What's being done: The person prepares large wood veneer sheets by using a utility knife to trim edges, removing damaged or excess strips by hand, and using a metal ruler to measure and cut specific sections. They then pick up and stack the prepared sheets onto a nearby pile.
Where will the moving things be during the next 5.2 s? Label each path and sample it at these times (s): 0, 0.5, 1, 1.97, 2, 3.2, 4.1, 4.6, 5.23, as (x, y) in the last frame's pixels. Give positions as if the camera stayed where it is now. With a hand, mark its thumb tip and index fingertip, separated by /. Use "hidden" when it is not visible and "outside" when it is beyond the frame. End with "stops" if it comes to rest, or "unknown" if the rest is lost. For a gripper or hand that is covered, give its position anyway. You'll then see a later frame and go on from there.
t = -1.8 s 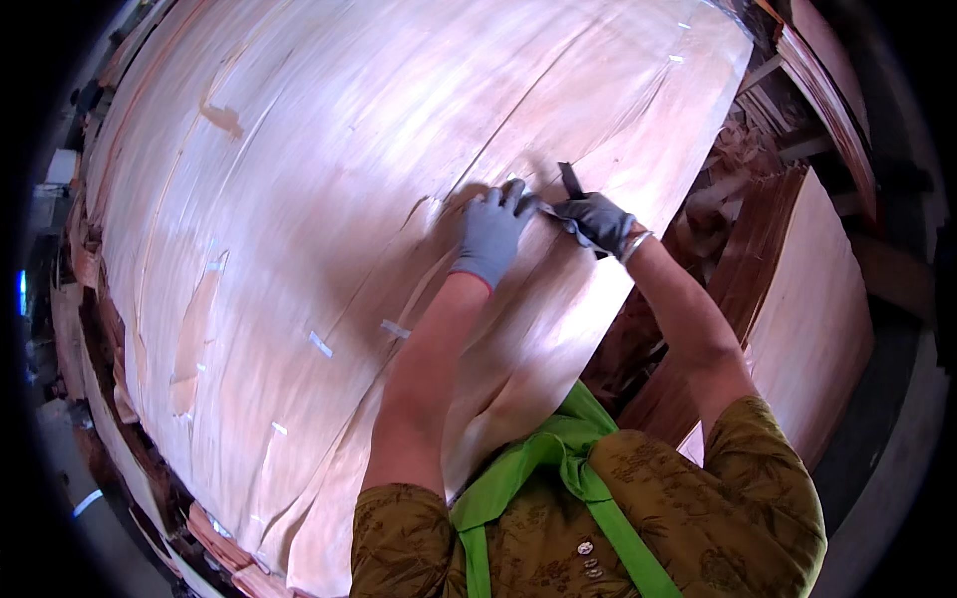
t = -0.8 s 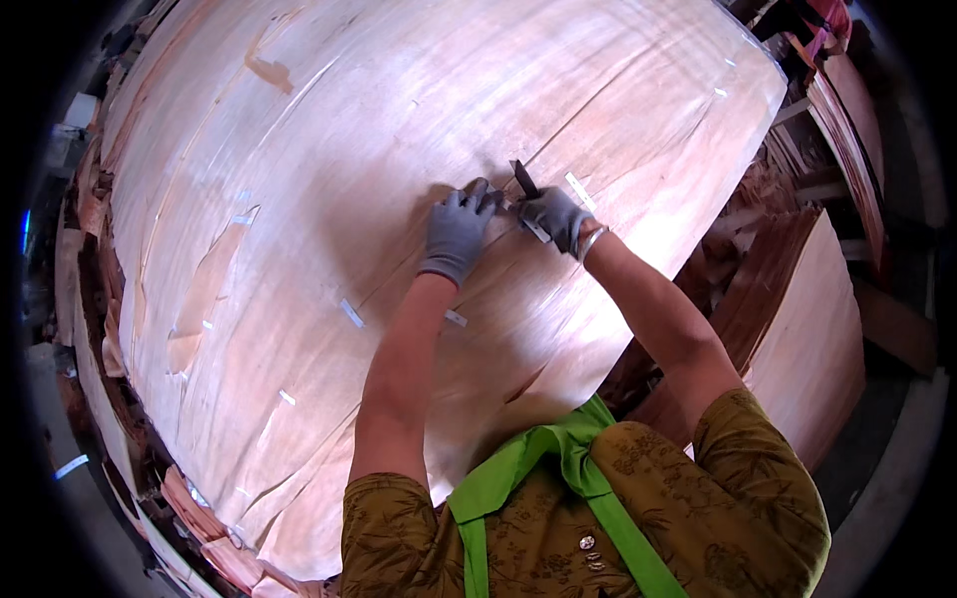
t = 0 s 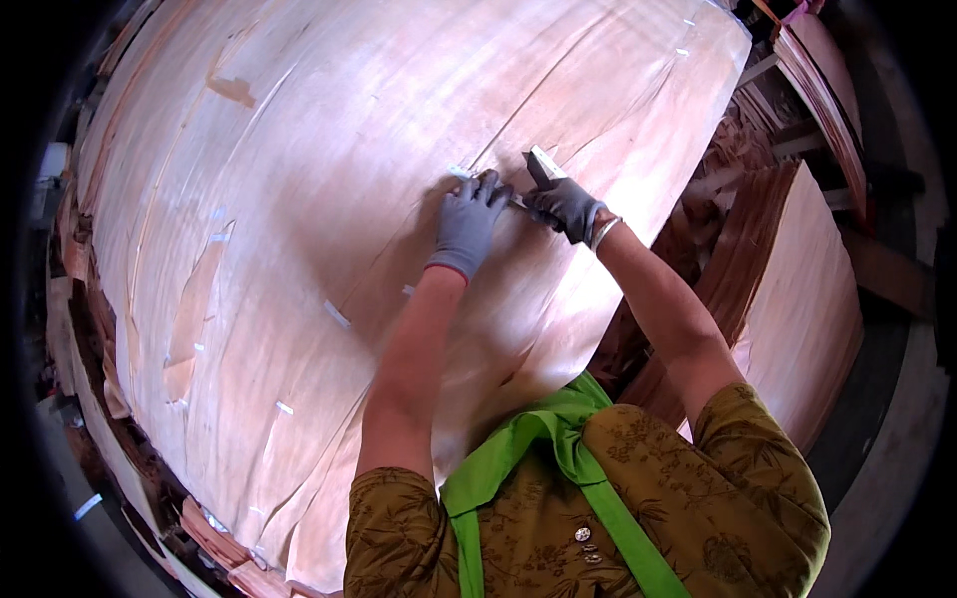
large veneer sheet: (374, 239) (374, 239) (374, 239) (302, 348) (297, 352) (263, 481) (246, 478) (254, 497) (257, 485)
utility knife: (538, 173) (553, 190) (558, 211) (524, 306) (510, 321) (361, 545) (258, 540) stops
short white tape strip: (523, 205) (525, 206) (521, 241) (510, 323) (499, 338) (365, 545) (263, 545) (272, 547) (269, 551)
left hand: (482, 214)/(503, 185) (483, 222)/(495, 184) (526, 224)/(525, 212) (358, 573)/(346, 587) (351, 577)/(338, 591) (266, 570)/(262, 569) (268, 554)/(258, 553) (278, 562)/(271, 561) (266, 551)/(261, 550)
right hand: (523, 194)/(524, 200) (533, 210)/(532, 211) (535, 234)/(541, 243) (514, 329)/(504, 314) (505, 345)/(497, 331) (366, 548)/(367, 544) (263, 547)/(267, 544) stops

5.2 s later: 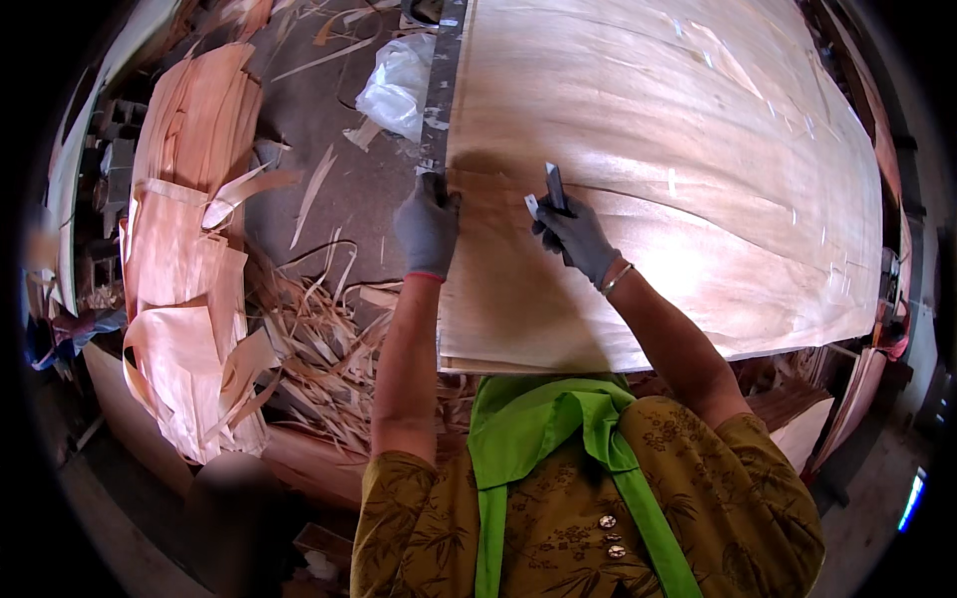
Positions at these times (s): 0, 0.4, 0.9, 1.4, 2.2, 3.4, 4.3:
large veneer sheet: (658, 164) (660, 163) (617, 132) stops
utility knife: (556, 190) (493, 147) (505, 183) (835, 124) hidden (857, 197) (712, 276)
short white tape strip: (532, 206) (472, 165) hidden hidden hidden hidden (467, 168)
long white tape strip: hidden hidden hidden hidden hidden (822, 104) (670, 272)
left hand: (455, 196)/(438, 184) (455, 189)/(437, 171) (453, 194)/(466, 171) (451, 142)/(467, 110) (839, 176)/(851, 148) unknown
right hand: (535, 205)/(539, 211) (470, 163)/(483, 168) (515, 200)/(517, 199) (828, 108)/(814, 103) unknown

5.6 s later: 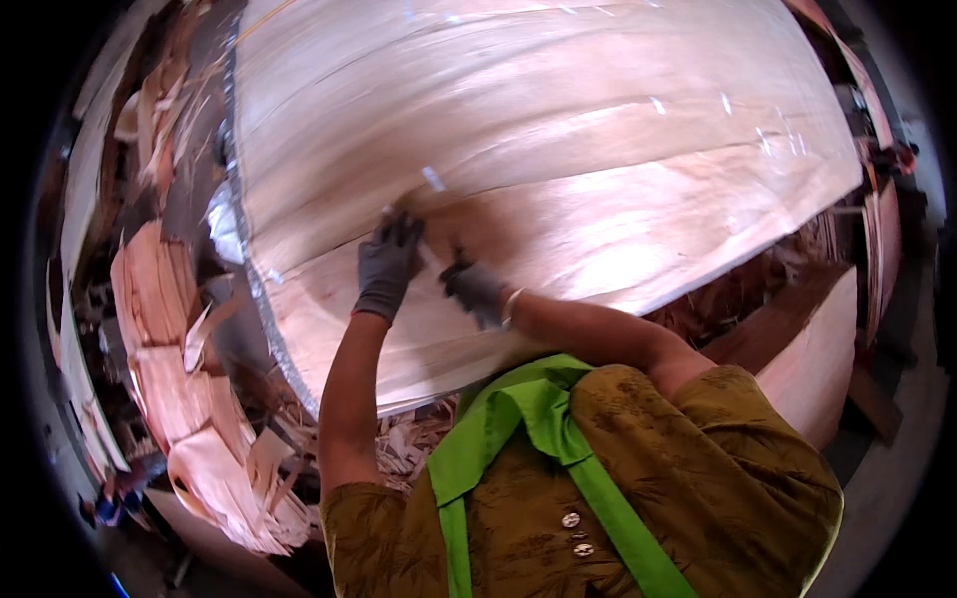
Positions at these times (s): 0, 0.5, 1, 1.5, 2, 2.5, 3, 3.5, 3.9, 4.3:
utility knife: (459, 259) (626, 175) (630, 205) (717, 157) (733, 139) (736, 166) (746, 43) outside outside outside
long white tape strip: (432, 260) (603, 177) (626, 203) (722, 168) (739, 117) (749, 75) (754, 43) outside outside outside
left hand: (405, 244)/(419, 220) (546, 197)/(564, 174) (577, 189)/(591, 175) (690, 175)/(700, 160) (714, 153)/(725, 140) (719, 159)/(725, 148) (695, 98)/(683, 73) (705, 95)/(689, 74) stops
right hand: (442, 282)/(439, 287) (608, 187)/(606, 192) (621, 216)/(615, 214) (714, 170)/(707, 149) (729, 136)/(723, 125) (732, 165)/(721, 165) (742, 45)/(739, 48) outside/(698, 1) outside/(707, 3) outside

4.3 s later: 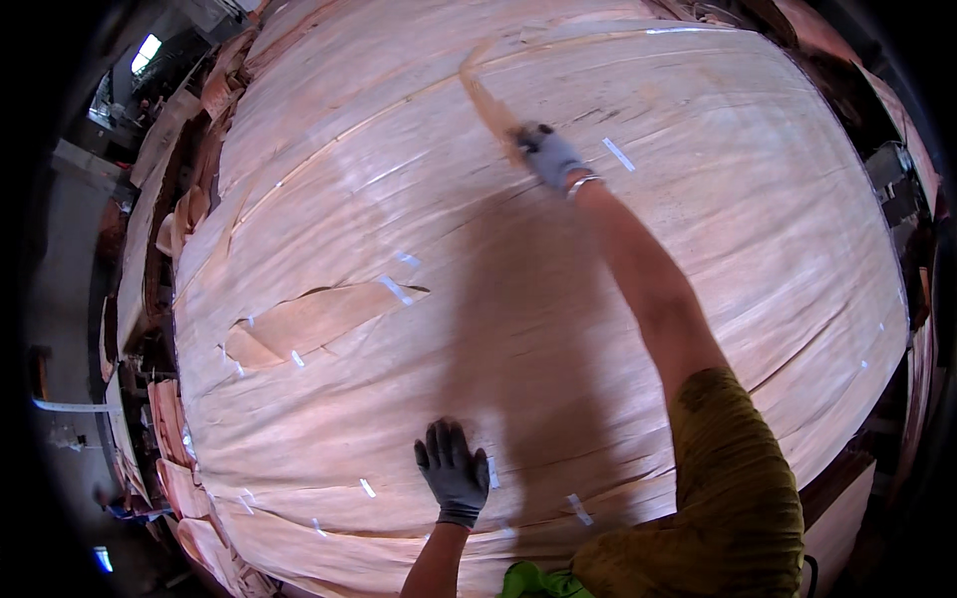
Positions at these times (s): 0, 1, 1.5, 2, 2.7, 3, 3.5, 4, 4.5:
utility knife: (523, 136) hidden hidden (317, 584) (243, 505) (244, 507) (251, 509) (204, 384) (224, 270)
long thin veneer strip: (493, 112) (657, 473) hidden hidden hidden hidden hidden hidden hidden
tapered veneer strip: (220, 251) (220, 251) (220, 251) (220, 251) (220, 251) (220, 251) (220, 251) (220, 251) (221, 226)
left hand: (482, 452)/(456, 427) (472, 508)/(443, 486) outside outside (269, 577)/(266, 572) (224, 536)/(224, 530) (190, 456)/(191, 449) (165, 369)/(168, 362) (168, 304)/(172, 300)
right hand: (521, 147)/(519, 138) outside outside (320, 592)/(321, 581) (237, 498)/(240, 504) (241, 500)/(243, 506) (251, 503)/(252, 512) (202, 378)/(207, 375) (219, 268)/(229, 269)

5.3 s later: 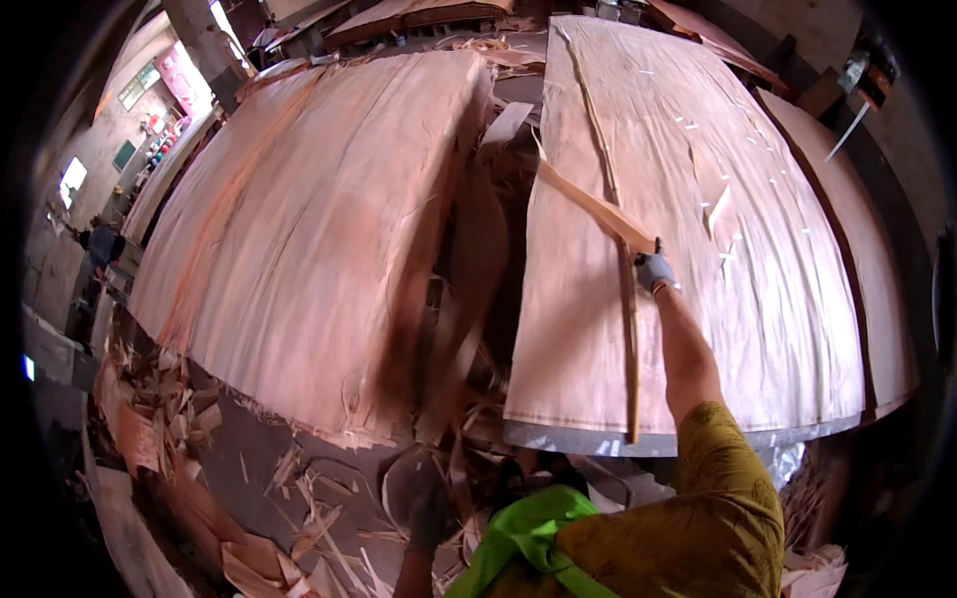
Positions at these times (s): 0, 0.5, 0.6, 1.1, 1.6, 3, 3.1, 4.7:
large veneer sheet: (695, 232) (695, 232) (695, 232) (680, 230) (707, 230) (754, 269) (756, 269) (845, 287)
utility knife: (658, 251) (616, 358) (634, 387) (647, 415) (657, 430) (739, 371) (748, 371) (935, 374)
tapered veneer strip: (598, 209) (456, 378) (431, 381) (447, 403) hidden hidden hidden hidden
left hand: (451, 495)/(447, 480) (499, 457)/(493, 444) (512, 428)/(492, 410) (522, 412)/(508, 401) (619, 359)/(611, 335) (728, 475)/(732, 462) (724, 473)/(725, 464) (839, 409)/(844, 398)
right hand: (637, 258)/(637, 259) (601, 369)/(599, 359) (620, 388)/(640, 379) (630, 412)/(631, 420) (646, 433)/(641, 432) (738, 369)/(737, 372) (746, 371)/(744, 375) (932, 372)/(928, 373)

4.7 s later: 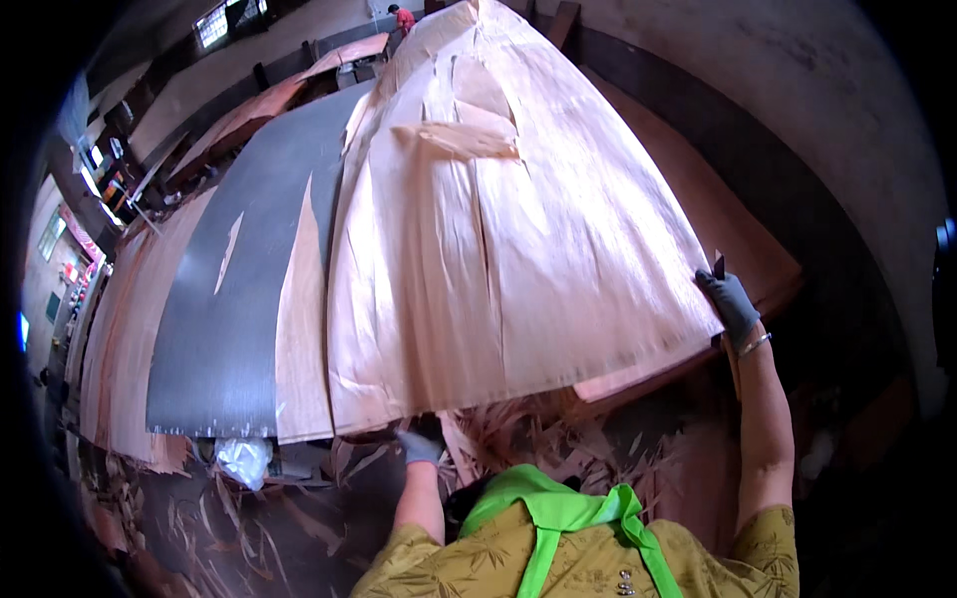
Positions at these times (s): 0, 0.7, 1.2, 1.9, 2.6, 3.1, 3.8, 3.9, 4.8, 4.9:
large veneer sheet: (501, 232) (588, 202) (613, 215) (617, 217) (613, 280) (614, 296) (626, 292) (630, 293) (631, 254) (623, 251)
utility knife: (719, 271) (743, 239) (743, 252) (744, 272) (749, 290) (751, 301) (741, 296) (744, 299) (752, 318) (749, 323)
left hand: (394, 416)/(421, 398) (400, 356)/(403, 345) (497, 350)/(475, 349) (537, 384)/(520, 386) (530, 394)/(527, 394) (496, 409)/(488, 413) (461, 422)/(462, 432) (466, 417)/(471, 425) (613, 359)/(594, 348) (653, 360)/(640, 343)
right hand: (697, 272)/(693, 280) (728, 241)/(725, 242) (739, 254)/(742, 254) (743, 269)/(747, 275) (739, 295)/(741, 290) (749, 310)/(749, 300) (737, 299)/(740, 296) (739, 303)/(742, 299) (749, 319)/(754, 313) (746, 323)/(750, 320)

